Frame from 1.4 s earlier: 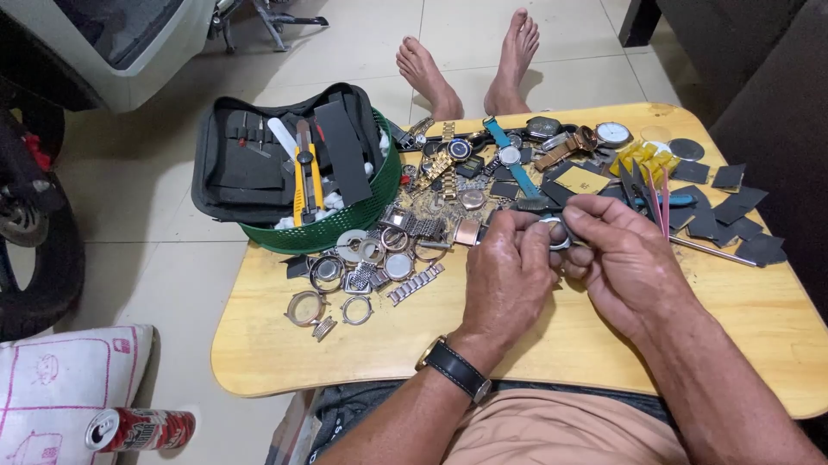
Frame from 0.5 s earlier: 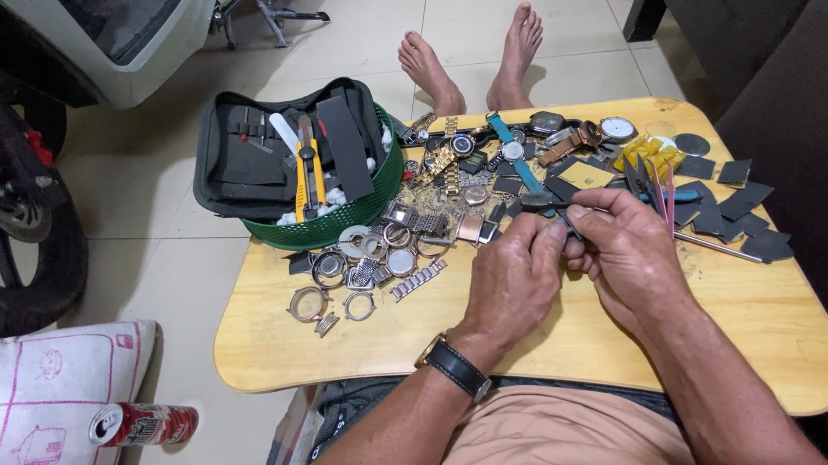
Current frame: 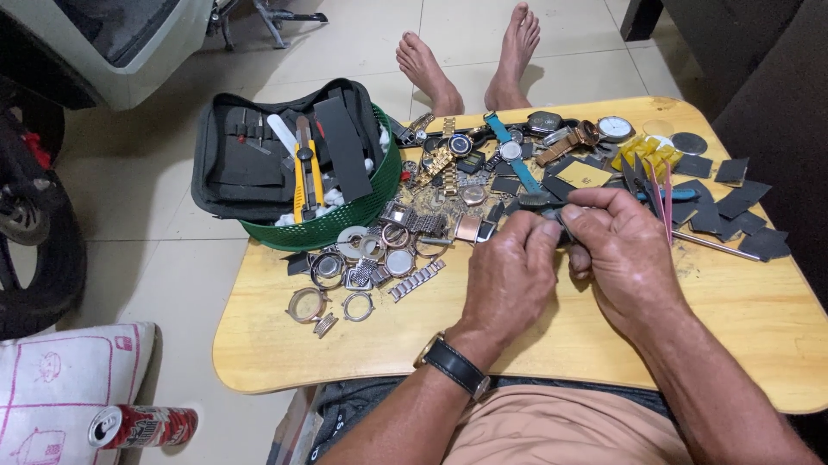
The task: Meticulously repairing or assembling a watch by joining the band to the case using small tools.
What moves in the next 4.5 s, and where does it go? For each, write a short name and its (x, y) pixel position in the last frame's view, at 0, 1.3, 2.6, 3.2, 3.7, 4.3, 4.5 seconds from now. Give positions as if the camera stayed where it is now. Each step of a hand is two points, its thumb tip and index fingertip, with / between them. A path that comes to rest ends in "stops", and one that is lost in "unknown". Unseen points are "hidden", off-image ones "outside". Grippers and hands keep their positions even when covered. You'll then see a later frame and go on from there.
right hand: (572, 214)/(570, 198) (580, 217)/(577, 203) (577, 232)/(580, 204) (582, 231)/(570, 216) (585, 230)/(564, 215) stops

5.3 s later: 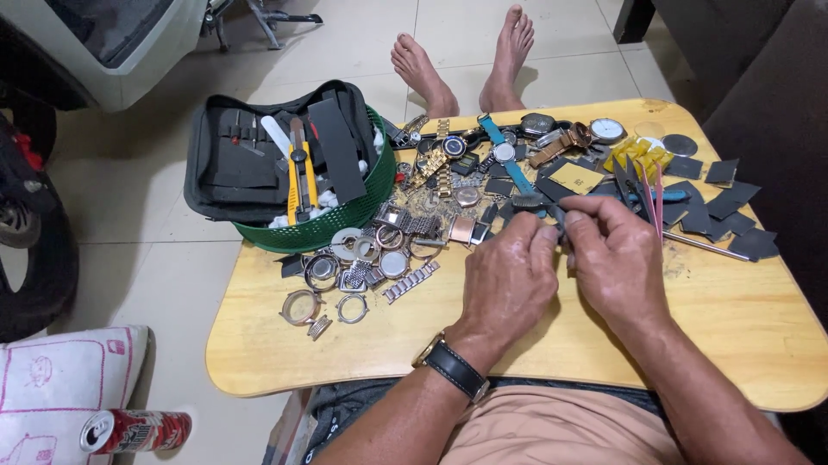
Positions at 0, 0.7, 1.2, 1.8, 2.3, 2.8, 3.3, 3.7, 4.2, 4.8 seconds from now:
small dark sandpaper piece: (559, 218) (553, 228) (555, 228) (562, 225) (558, 228) (555, 218) (558, 227) (566, 233) (559, 243) (552, 232)
right hand: (577, 218)/(562, 206) (569, 225)/(552, 213) (576, 224)/(556, 209) (580, 224)/(562, 209) (577, 224)/(562, 208) (555, 236)/(551, 207) (567, 220)/(564, 208) (572, 221)/(564, 204) (563, 226)/(553, 207) (555, 222)/(559, 211)

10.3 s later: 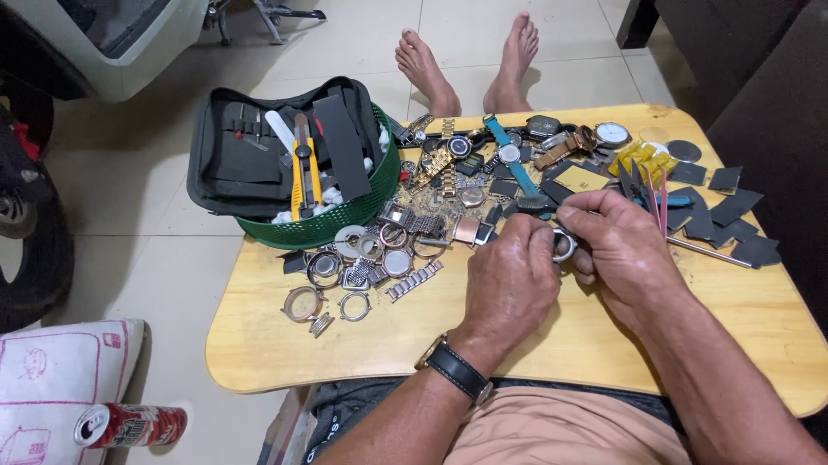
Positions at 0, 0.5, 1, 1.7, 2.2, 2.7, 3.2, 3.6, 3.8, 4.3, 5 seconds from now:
round silver watch case: (560, 245) (551, 243) (563, 242) (552, 242) (558, 232) (556, 238) (548, 225) (555, 239) (569, 242) (557, 240) (540, 241)
small dark sandpaper piece: (563, 223) (557, 240) (566, 219) (558, 237) (573, 231) (561, 226) (558, 230) (561, 221) (570, 223) (561, 222) (544, 236)
left hand: (546, 235)/(548, 244) (533, 226)/(542, 237) (548, 235)/(551, 239) (537, 234)/(541, 232) (549, 243)/(550, 240) (547, 246)/(550, 247) (546, 234)/(545, 227) (552, 236)/(553, 231) (566, 240)/(565, 237) (547, 233)/(549, 231) (524, 225)/(534, 228)
right hand: (565, 210)/(564, 207) (559, 222)/(564, 204) (569, 205)/(567, 200) (563, 221)/(561, 202) (576, 217)/(567, 210) (569, 223)/(565, 207) (571, 220)/(562, 203) (572, 216)/(565, 201) (578, 207)/(573, 199) (570, 213)/(562, 202) (539, 215)/(542, 196)

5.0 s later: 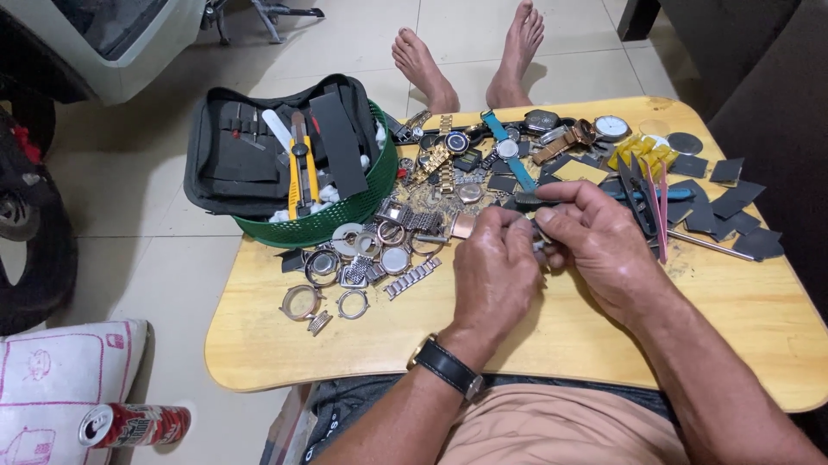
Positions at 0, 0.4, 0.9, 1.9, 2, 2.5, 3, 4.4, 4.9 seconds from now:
round silver watch case: (538, 239) (536, 233) (538, 237) (533, 236) (540, 239) (528, 230) (538, 235) (533, 231) (525, 228)
small dark sandpaper piece: (542, 234) (543, 221) (536, 220) (537, 226) (536, 217) (532, 235) (535, 221) (538, 214) (544, 225)
left hand: (522, 223)/(532, 225) (521, 223)/(531, 226) (521, 224)/(529, 227) (509, 222)/(523, 219) (517, 225)/(528, 221) (505, 222)/(518, 218) (511, 222)/(525, 212) (511, 223)/(522, 216) (507, 220)/(513, 210)

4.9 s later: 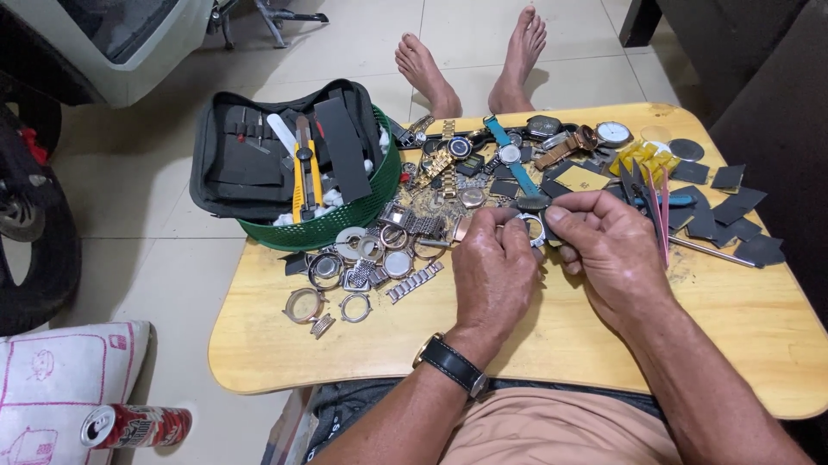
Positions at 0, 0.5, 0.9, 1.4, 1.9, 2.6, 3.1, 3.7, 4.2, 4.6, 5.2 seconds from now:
round silver watch case: (530, 231) (528, 228) (528, 229) (543, 235) (536, 232) (551, 239) (545, 238) (550, 236) (538, 234) stops
left hand: (512, 223)/(518, 213) (514, 224)/(518, 219) (511, 228)/(518, 216) (524, 231)/(532, 219) (518, 230)/(527, 217) (532, 232)/(539, 221) (523, 232)/(534, 223) (531, 230)/(537, 230) (522, 223)/(525, 225) (522, 226)/(531, 227) (515, 223)/(526, 221)
right hand: (552, 212)/(559, 202) (539, 224)/(544, 208) (538, 221)/(546, 205) (543, 207)/(551, 197) (541, 217)/(550, 200) (549, 204)/(557, 198) (546, 212)/(552, 201) (558, 208)/(564, 198) (548, 215)/(547, 208) (547, 214)/(551, 201) (541, 219)/(553, 195)

